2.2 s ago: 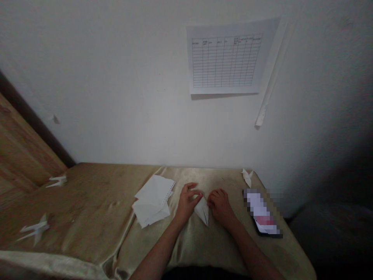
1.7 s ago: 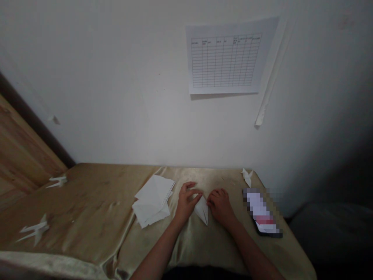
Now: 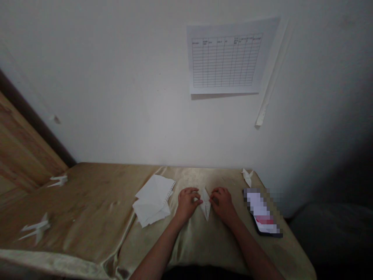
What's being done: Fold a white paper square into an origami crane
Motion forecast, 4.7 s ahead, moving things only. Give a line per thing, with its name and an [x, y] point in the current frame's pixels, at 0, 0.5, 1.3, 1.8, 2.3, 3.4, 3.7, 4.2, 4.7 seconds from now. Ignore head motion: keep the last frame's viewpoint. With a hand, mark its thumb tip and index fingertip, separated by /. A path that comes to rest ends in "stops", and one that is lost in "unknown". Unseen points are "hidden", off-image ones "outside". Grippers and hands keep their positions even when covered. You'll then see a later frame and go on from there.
right hand: [212, 200]/[210, 200] [210, 202]/[210, 201] [203, 209]/[207, 199] [206, 218]/[206, 198] [205, 213]/[206, 198] [209, 195]/[208, 197] [207, 197]/[209, 196] [209, 196]/[208, 199] [211, 194]/[209, 196]

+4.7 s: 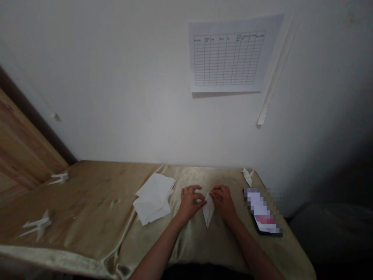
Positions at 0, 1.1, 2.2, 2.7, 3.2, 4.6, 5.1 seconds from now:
left hand: [205, 203]/[205, 202] [202, 202]/[201, 201] [204, 204]/[204, 203] [202, 205]/[203, 202] [200, 205]/[202, 203] [206, 221]/[204, 202] [202, 209]/[203, 199]
right hand: [211, 193]/[209, 194] [210, 200]/[211, 200] [209, 202]/[208, 198] [210, 203]/[208, 198] [214, 204]/[208, 199] [208, 219]/[207, 198] [213, 202]/[210, 200]

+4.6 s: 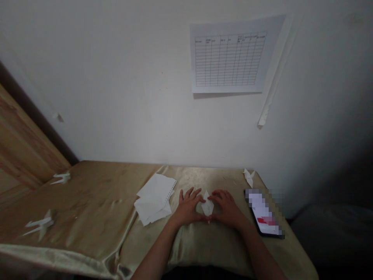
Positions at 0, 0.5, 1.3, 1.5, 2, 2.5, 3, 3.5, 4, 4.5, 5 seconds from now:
left hand: [207, 222]/[205, 203] [203, 209]/[204, 200] [202, 207]/[204, 201] [202, 206]/[205, 200] [203, 204]/[206, 196] [203, 204]/[206, 193] [203, 205]/[206, 192] [202, 205]/[204, 196] [204, 206]/[205, 195] [200, 203]/[202, 194] [205, 206]/[205, 199]
right hand: [209, 220]/[208, 199] [214, 203]/[211, 201] [214, 204]/[212, 202] [214, 205]/[211, 200] [213, 201]/[210, 198] [213, 202]/[209, 194] [214, 203]/[207, 191] [212, 202]/[209, 194] [213, 202]/[207, 197] [208, 208]/[206, 203] [211, 203]/[208, 205]

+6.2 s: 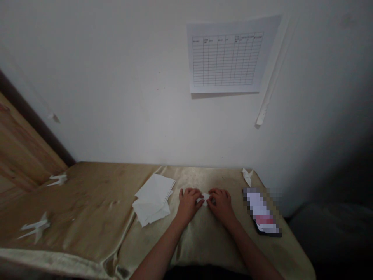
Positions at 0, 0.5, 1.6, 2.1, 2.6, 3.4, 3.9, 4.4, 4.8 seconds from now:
left hand: [203, 202]/[204, 199] [203, 202]/[204, 199] [197, 202]/[203, 197] [204, 203]/[204, 198] [199, 202]/[203, 197] [196, 203]/[203, 197] [199, 201]/[203, 191] stops

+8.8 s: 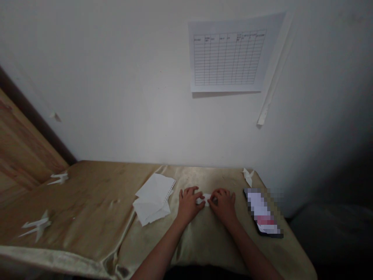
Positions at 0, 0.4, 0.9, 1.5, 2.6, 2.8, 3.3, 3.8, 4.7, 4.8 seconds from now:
right hand: [210, 199]/[211, 200] [210, 200]/[209, 197] [215, 200]/[211, 197] [214, 199]/[211, 198] [214, 200]/[212, 196] [215, 200]/[212, 195] [217, 200]/[212, 192] [217, 200]/[210, 194] [214, 196]/[211, 196] [214, 197]/[210, 197]

